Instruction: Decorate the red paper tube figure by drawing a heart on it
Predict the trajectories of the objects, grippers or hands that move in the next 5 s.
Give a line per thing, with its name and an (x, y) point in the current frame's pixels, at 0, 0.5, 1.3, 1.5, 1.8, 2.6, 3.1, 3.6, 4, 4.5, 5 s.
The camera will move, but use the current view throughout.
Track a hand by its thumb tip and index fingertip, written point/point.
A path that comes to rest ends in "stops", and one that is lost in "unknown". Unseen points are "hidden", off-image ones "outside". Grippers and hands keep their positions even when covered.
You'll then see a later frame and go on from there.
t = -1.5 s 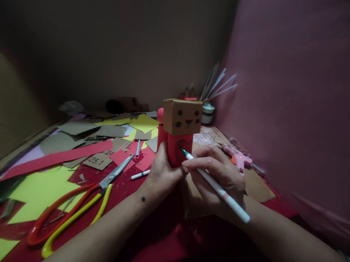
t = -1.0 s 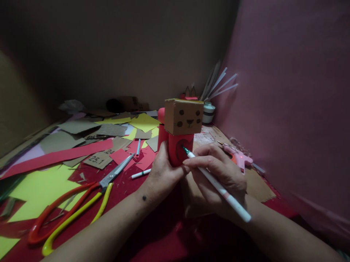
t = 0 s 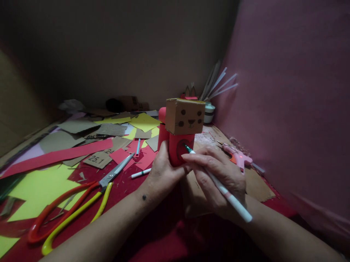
white marker with green tip: (219, 184) (218, 186) (223, 182) (218, 187) (219, 183) (223, 181) (225, 180) (226, 182) (225, 180) (225, 181) (225, 177)
right hand: (197, 169)/(181, 160) (198, 170)/(182, 162) (199, 166)/(184, 160) (197, 171)/(181, 166) (198, 169)/(182, 162) (200, 164)/(197, 162) (202, 163)/(198, 160) (202, 163)/(198, 162) (202, 163)/(197, 163) (202, 163)/(197, 162) (203, 164)/(201, 158)

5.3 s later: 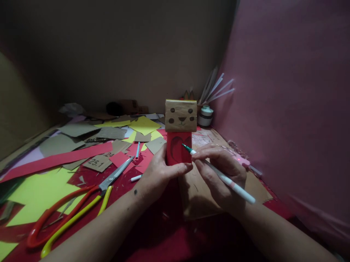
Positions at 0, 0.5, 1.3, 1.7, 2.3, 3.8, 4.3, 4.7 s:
red paper figure with cardboard head: (180, 132) (180, 132) (181, 134) (176, 131) (174, 130) stops
white marker with green tip: (219, 174) (216, 170) (217, 169) (219, 166) (211, 164) (215, 161) (218, 161) (215, 163)
left hand: (194, 163)/(186, 148) (193, 163)/(186, 150) (193, 165)/(186, 151) (193, 161)/(188, 150) (192, 162)/(188, 151) (189, 159)/(187, 157) stops
right hand: (198, 163)/(195, 161) (196, 164)/(195, 159) (196, 163)/(196, 162) (197, 163)/(197, 160) (194, 165)/(193, 163) (195, 157)/(195, 156) (197, 156)/(196, 155) (194, 159)/(194, 155)

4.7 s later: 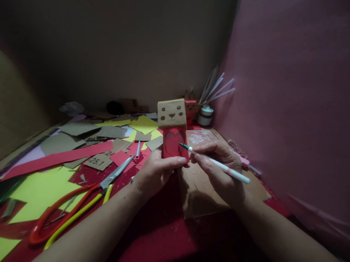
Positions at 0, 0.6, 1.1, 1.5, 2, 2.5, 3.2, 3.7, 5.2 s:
red paper figure with cardboard head: (174, 128) (173, 128) (174, 129) (178, 131) (176, 130) (178, 131) (183, 134) (181, 133) (168, 126)
white marker with green tip: (215, 162) (214, 165) (214, 168) (213, 167) (212, 169) (210, 169) (215, 166) (217, 167) (216, 169)
left hand: (191, 159)/(188, 157) (191, 160)/(188, 157) (195, 163)/(190, 154) (193, 162)/(188, 150) (193, 163)/(188, 150) (191, 163)/(186, 152) (195, 168)/(189, 154) (194, 166)/(188, 151) (184, 154)/(179, 144)
right hand: (194, 158)/(194, 154) (194, 161)/(194, 160) (193, 163)/(192, 163) (193, 162)/(191, 161) (193, 164)/(191, 165) (192, 165)/(189, 164) (194, 163)/(191, 161) (198, 163)/(194, 163) (199, 163)/(198, 153)

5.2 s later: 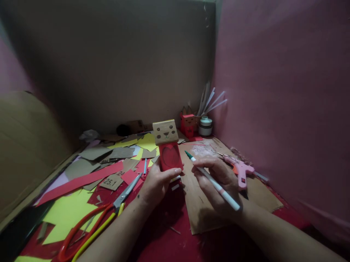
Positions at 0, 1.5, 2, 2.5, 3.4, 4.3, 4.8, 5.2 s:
red paper figure with cardboard head: (168, 144) (173, 147) (171, 146) (169, 145) (163, 142) (171, 145) (176, 147) (176, 146)
white marker with green tip: (212, 181) (204, 163) (214, 167) (198, 173) (204, 159) (215, 160) (208, 164) (207, 166)
left hand: (184, 169)/(181, 159) (188, 173)/(183, 166) unknown
right hand: (198, 176)/(194, 168) (203, 161)/(204, 167) (211, 178)/(207, 192) (198, 171)/(200, 175) (193, 159)/(200, 166) (195, 161)/(198, 161) (189, 164)/(191, 164) (189, 167)/(190, 167)

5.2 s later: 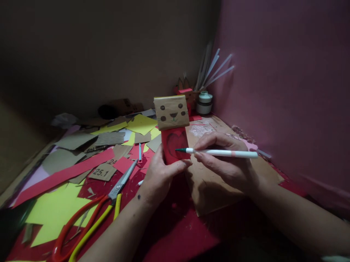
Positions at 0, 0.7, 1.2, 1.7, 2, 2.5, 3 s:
right hand: (193, 154)/(194, 154) (197, 153)/(197, 147) (199, 151)/(202, 147) (200, 157)/(203, 151) (202, 155)/(203, 150) (201, 158)/(202, 154) (197, 163)/(197, 160)

